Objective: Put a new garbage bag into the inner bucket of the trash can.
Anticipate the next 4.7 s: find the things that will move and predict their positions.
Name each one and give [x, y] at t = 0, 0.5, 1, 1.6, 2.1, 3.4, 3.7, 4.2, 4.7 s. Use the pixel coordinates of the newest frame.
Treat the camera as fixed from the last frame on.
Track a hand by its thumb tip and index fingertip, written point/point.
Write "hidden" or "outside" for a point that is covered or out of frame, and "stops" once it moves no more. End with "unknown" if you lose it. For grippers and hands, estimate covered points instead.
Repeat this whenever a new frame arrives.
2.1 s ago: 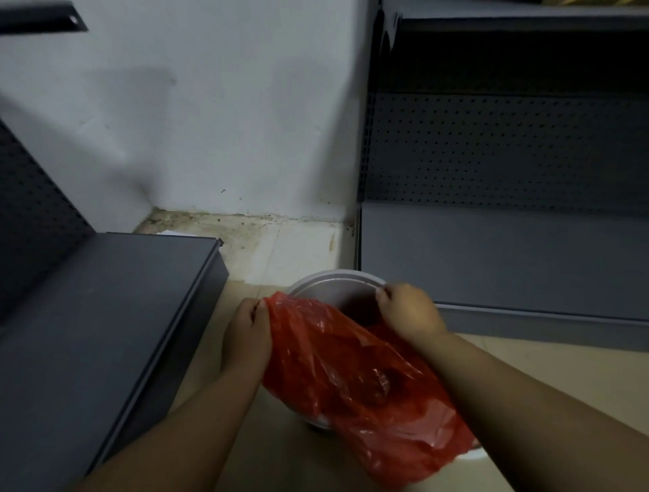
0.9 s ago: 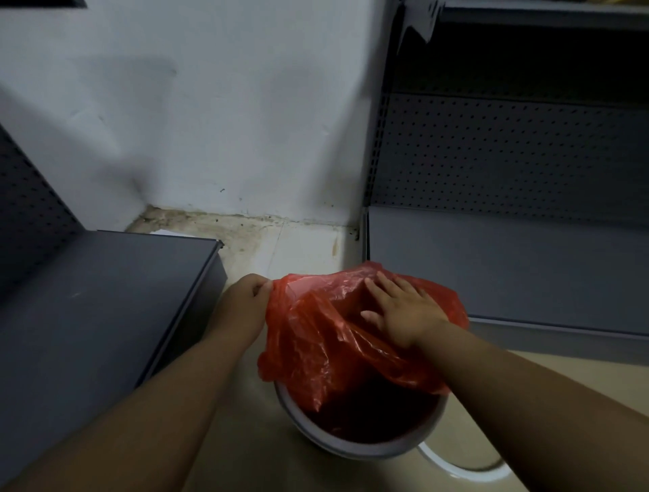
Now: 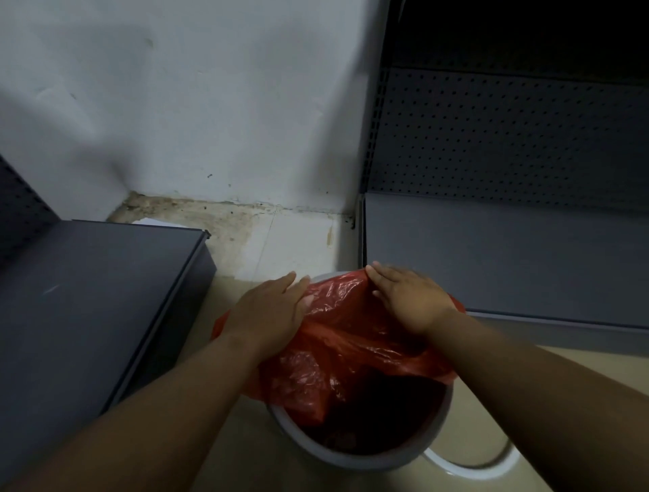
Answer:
red plastic garbage bag: [345, 350] [345, 343] [341, 339] [343, 338] [352, 369] [357, 340] [354, 357] [358, 374] [356, 357]
gray trash can bucket: [359, 391] [360, 382] [354, 378] [349, 404] [361, 484] outside outside outside [363, 397]
left hand: [310, 294]/[311, 272] [283, 282]/[283, 283] [283, 279]/[295, 277] [272, 307]/[278, 302] [276, 333]/[285, 335] [306, 357]/[296, 359] [299, 435]/[285, 433] [295, 354]/[300, 368] [302, 295]/[291, 272]
right hand: [374, 287]/[366, 261] [379, 285]/[372, 259] [379, 283]/[375, 258] [385, 280]/[394, 271] [403, 325]/[399, 297] [409, 404]/[410, 410] [441, 445]/[430, 445] [418, 362]/[411, 354] [394, 298]/[392, 269]

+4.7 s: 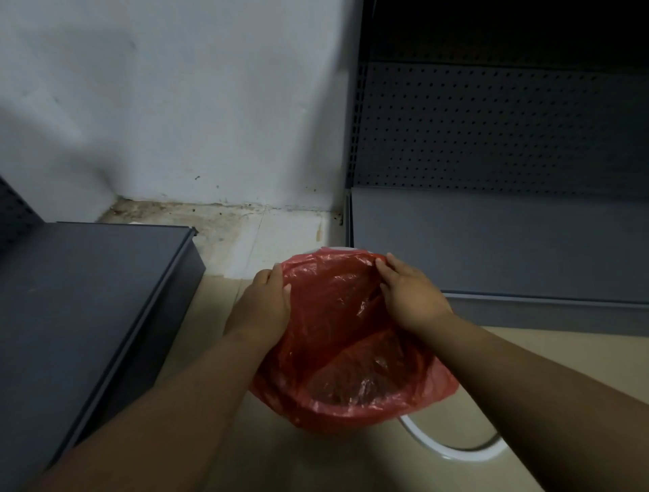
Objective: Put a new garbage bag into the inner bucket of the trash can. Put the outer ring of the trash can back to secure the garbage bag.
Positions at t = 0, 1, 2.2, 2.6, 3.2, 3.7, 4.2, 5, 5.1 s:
red plastic garbage bag: [345, 340] [350, 358] [335, 358] [332, 360] [334, 359] [341, 353] stops
gray trash can bucket: [345, 360] [345, 366] [339, 376] [333, 378] [326, 377] [338, 406] stops
white trash can ring: [455, 408] [455, 408] [455, 408] [463, 391] [477, 387] [536, 376] [594, 336] [367, 286] [354, 314]
left hand: [288, 279]/[277, 259] [253, 307]/[278, 313] [292, 275]/[279, 266] [305, 267]/[290, 257] [307, 266]/[292, 255] [338, 254]/[320, 244] [335, 241]/[311, 230] [250, 236]/[268, 254] [247, 255]/[264, 278]
right hand: [380, 279]/[378, 252] [398, 232]/[389, 258] [486, 384]/[489, 361] [499, 422]/[508, 417] [520, 407]/[518, 402] [585, 359]/[578, 347] [617, 250]/[615, 258] [444, 231]/[444, 217] [431, 264]/[429, 251]

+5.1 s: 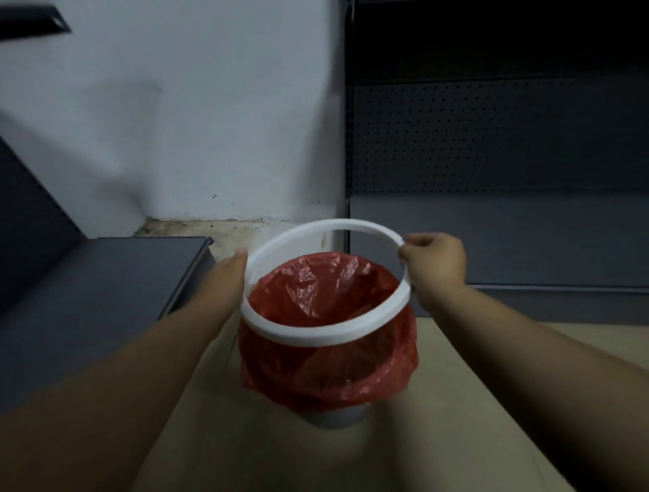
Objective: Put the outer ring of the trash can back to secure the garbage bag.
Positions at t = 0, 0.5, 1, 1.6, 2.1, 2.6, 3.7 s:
gray trash can bucket: [333, 387] [333, 387] [333, 387] [333, 387] [333, 369] [334, 367] [333, 374]
white trash can ring: [327, 282] [329, 316] [326, 316] [326, 318] [324, 327] [329, 329] [325, 322]
left hand: [246, 245]/[262, 265] [276, 290]/[274, 293] [272, 366]/[264, 275] [270, 370]/[265, 272] [268, 379]/[256, 281] [291, 276]/[276, 255] [284, 387]/[267, 285]
right hand: [401, 247]/[402, 238] [381, 279]/[393, 268] [384, 349]/[380, 261] [385, 355]/[380, 262] [385, 365]/[381, 270] [347, 266]/[351, 240] [367, 378]/[372, 284]

